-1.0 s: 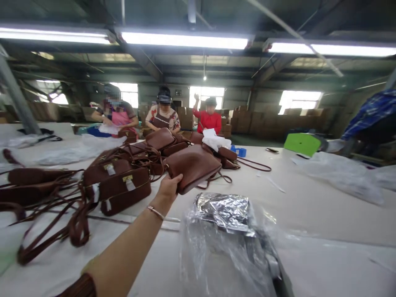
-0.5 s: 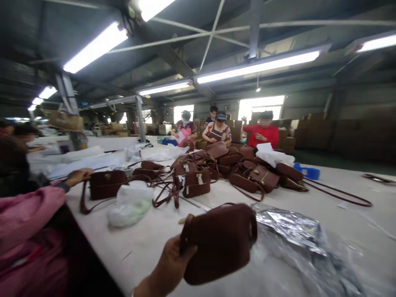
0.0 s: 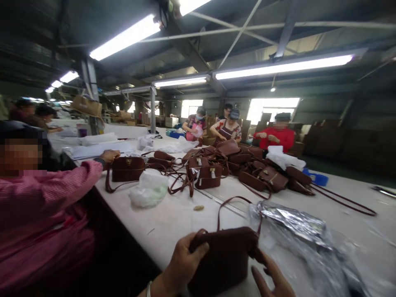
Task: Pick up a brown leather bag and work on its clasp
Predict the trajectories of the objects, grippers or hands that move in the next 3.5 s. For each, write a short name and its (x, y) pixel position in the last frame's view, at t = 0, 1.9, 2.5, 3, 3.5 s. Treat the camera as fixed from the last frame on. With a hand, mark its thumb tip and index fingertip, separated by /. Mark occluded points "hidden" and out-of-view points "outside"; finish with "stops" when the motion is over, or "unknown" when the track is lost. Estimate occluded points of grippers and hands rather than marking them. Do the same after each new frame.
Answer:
brown leather shoulder bag with gold clasp: (223, 260) (205, 258) (213, 245) (215, 245) (208, 236)
left hand: (205, 244)/(207, 235) (236, 274)/(219, 232) (202, 242)/(202, 229) (201, 245)/(198, 235) (195, 235)/(192, 227)
right hand: (253, 265)/(254, 247) outside outside outside/(231, 284) (222, 243)/(224, 234)

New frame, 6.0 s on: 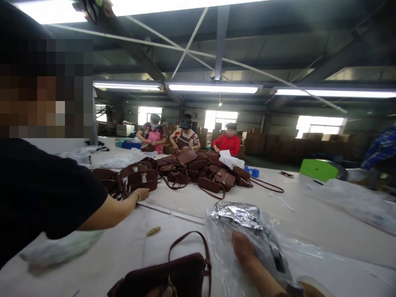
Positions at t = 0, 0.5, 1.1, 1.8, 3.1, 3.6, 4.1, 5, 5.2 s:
brown leather shoulder bag with gold clasp: hidden (163, 290) outside outside outside (159, 296) (160, 291) stops
small piece of clear protective film: hidden (242, 257) outside outside outside outside outside outside outside

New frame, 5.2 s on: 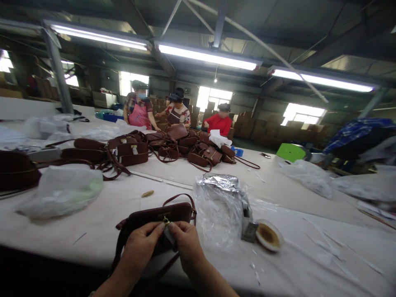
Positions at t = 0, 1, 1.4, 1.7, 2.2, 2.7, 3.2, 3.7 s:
brown leather shoulder bag with gold clasp: (157, 227) (153, 228) (160, 217) (158, 229) (158, 230) (151, 231) (154, 234) (151, 238)
small piece of clear protective film: (169, 233) (164, 232) (164, 226) (164, 230) (163, 228) (164, 227) (165, 229) (163, 231)
left hand: (165, 223)/(166, 224) (159, 229)/(161, 221) unknown
right hand: (170, 223)/(167, 231) (165, 221)/(164, 226) (165, 217)/(163, 222) (165, 220)/(161, 228) (163, 222)/(160, 227) (173, 213)/(168, 206) (171, 214)/(166, 211) (173, 218)/(167, 214)

